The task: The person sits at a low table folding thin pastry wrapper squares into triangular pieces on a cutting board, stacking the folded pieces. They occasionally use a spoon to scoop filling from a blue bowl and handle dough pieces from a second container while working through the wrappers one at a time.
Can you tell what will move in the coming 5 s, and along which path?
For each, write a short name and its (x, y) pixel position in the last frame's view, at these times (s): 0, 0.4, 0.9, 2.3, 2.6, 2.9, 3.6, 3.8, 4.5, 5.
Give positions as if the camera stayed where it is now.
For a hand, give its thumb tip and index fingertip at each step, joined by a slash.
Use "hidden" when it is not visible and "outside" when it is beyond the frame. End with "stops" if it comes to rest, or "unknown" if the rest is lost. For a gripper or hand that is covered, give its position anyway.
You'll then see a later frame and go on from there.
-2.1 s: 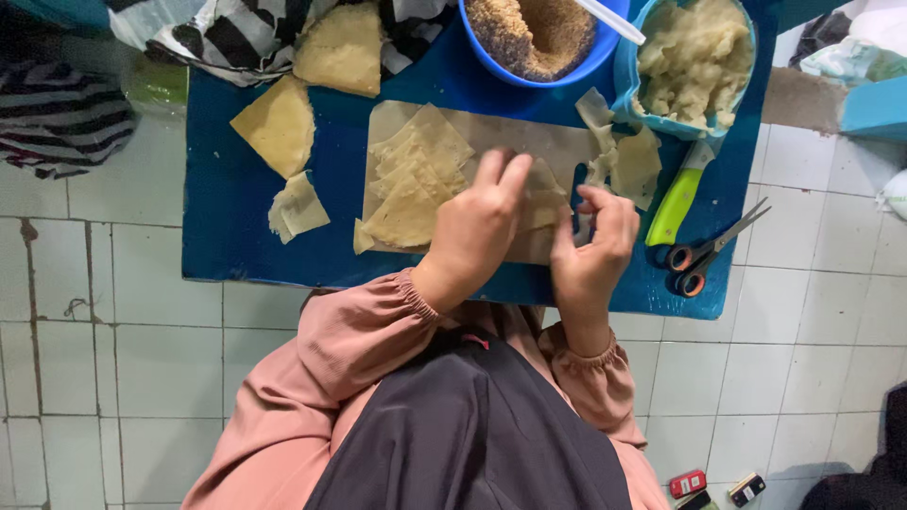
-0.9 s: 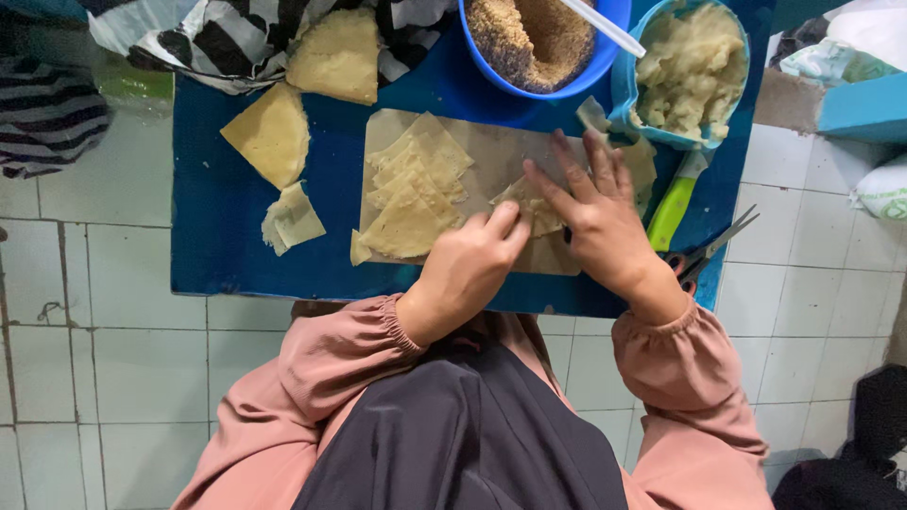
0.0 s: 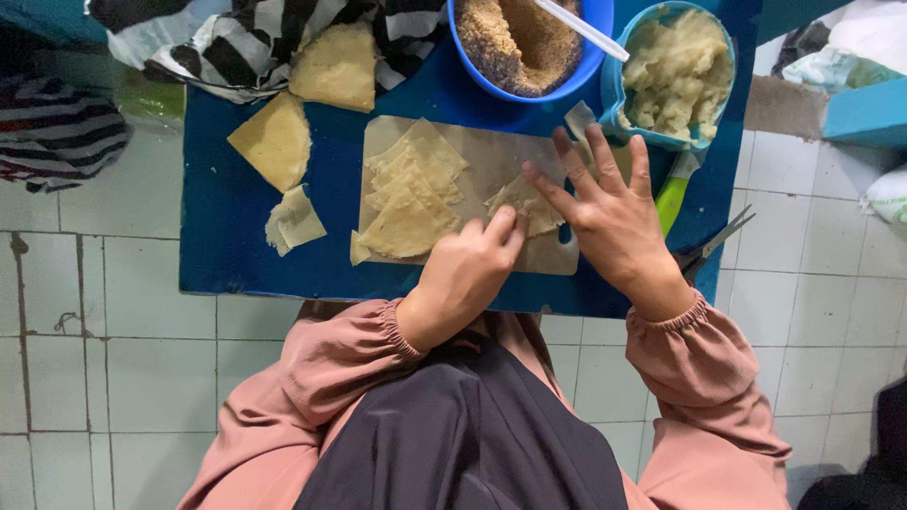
white plastic spoon: (575, 23) (575, 23) (575, 23) (607, 44) (612, 50) (615, 49) (612, 58) (630, 96) (559, 235) (542, 17)
left hand: (498, 249)/(517, 209) (500, 243)/(519, 202) (497, 258)/(520, 209) (509, 212)/(500, 200) (507, 216)/(502, 198) (507, 216)/(500, 203) (511, 217)/(502, 210) (511, 221)/(500, 214) (508, 215)/(495, 211) (506, 222)/(512, 211)
right hand: (580, 196)/(528, 169) (583, 181)/(550, 151) (657, 175)/(652, 136) (656, 17)/(636, 30) (658, 27)/(639, 37) (666, 28)/(646, 38) (682, 35)/(657, 47) (709, 89)/(683, 97) (596, 263)/(596, 264) (616, 85)/(632, 78)

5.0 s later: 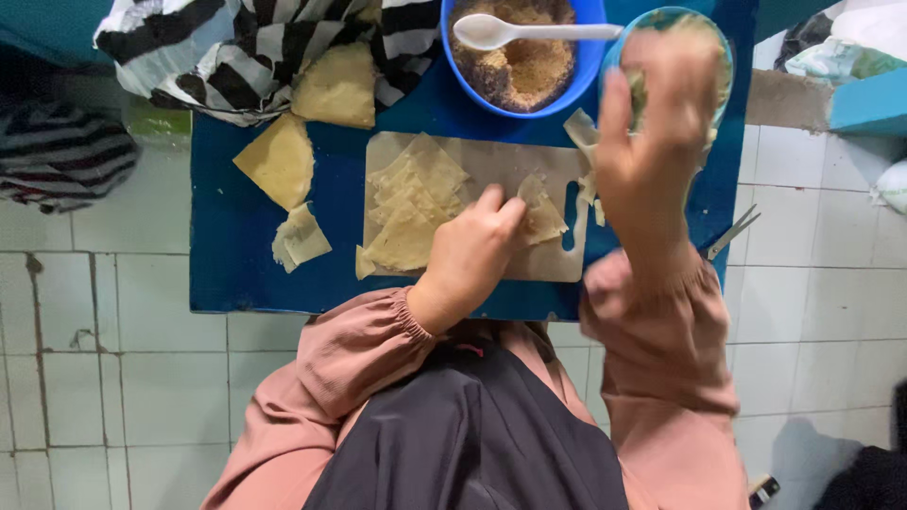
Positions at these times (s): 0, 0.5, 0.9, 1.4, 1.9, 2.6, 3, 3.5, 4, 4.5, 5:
thin pastry wrapper: (537, 213) (536, 215) (536, 213) (530, 207) (531, 203) (531, 196) (529, 186) (532, 185) (537, 165) (554, 165) hidden
left hand: (507, 226)/(513, 215) (506, 233)/(510, 220) (516, 229)/(516, 214) (501, 248)/(506, 234) (502, 224)/(502, 219) (500, 221)/(502, 212) (512, 193)/(502, 182) (517, 194)/(530, 167) (511, 202)/(519, 163) (450, 236)/(463, 178) (467, 275)/(479, 232)
right hand: (610, 90)/(626, 83) (569, 219)/(568, 218) (547, 230)/(551, 213) (541, 226)/(545, 224) (534, 233)/(539, 218) (534, 223)/(539, 209) (538, 204)/(548, 198) (535, 205)/(539, 195) (545, 200)/(549, 165) (567, 178)/(569, 160) unknown

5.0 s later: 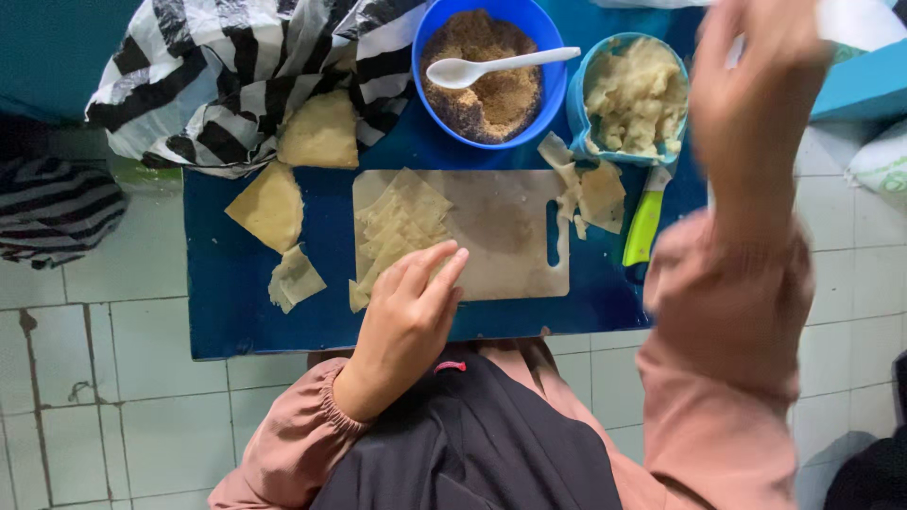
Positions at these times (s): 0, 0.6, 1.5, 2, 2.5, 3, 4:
torn thin pastry wrapper: (558, 159) (562, 158) (519, 252) (517, 228) (525, 245) (515, 220) (497, 225)
left hand: (457, 293)/(464, 252) (501, 264)/(513, 240) (505, 253)/(514, 201) (488, 221)/(490, 192) (508, 226)/(505, 199) (491, 223)/(491, 178) (485, 277)/(500, 237)

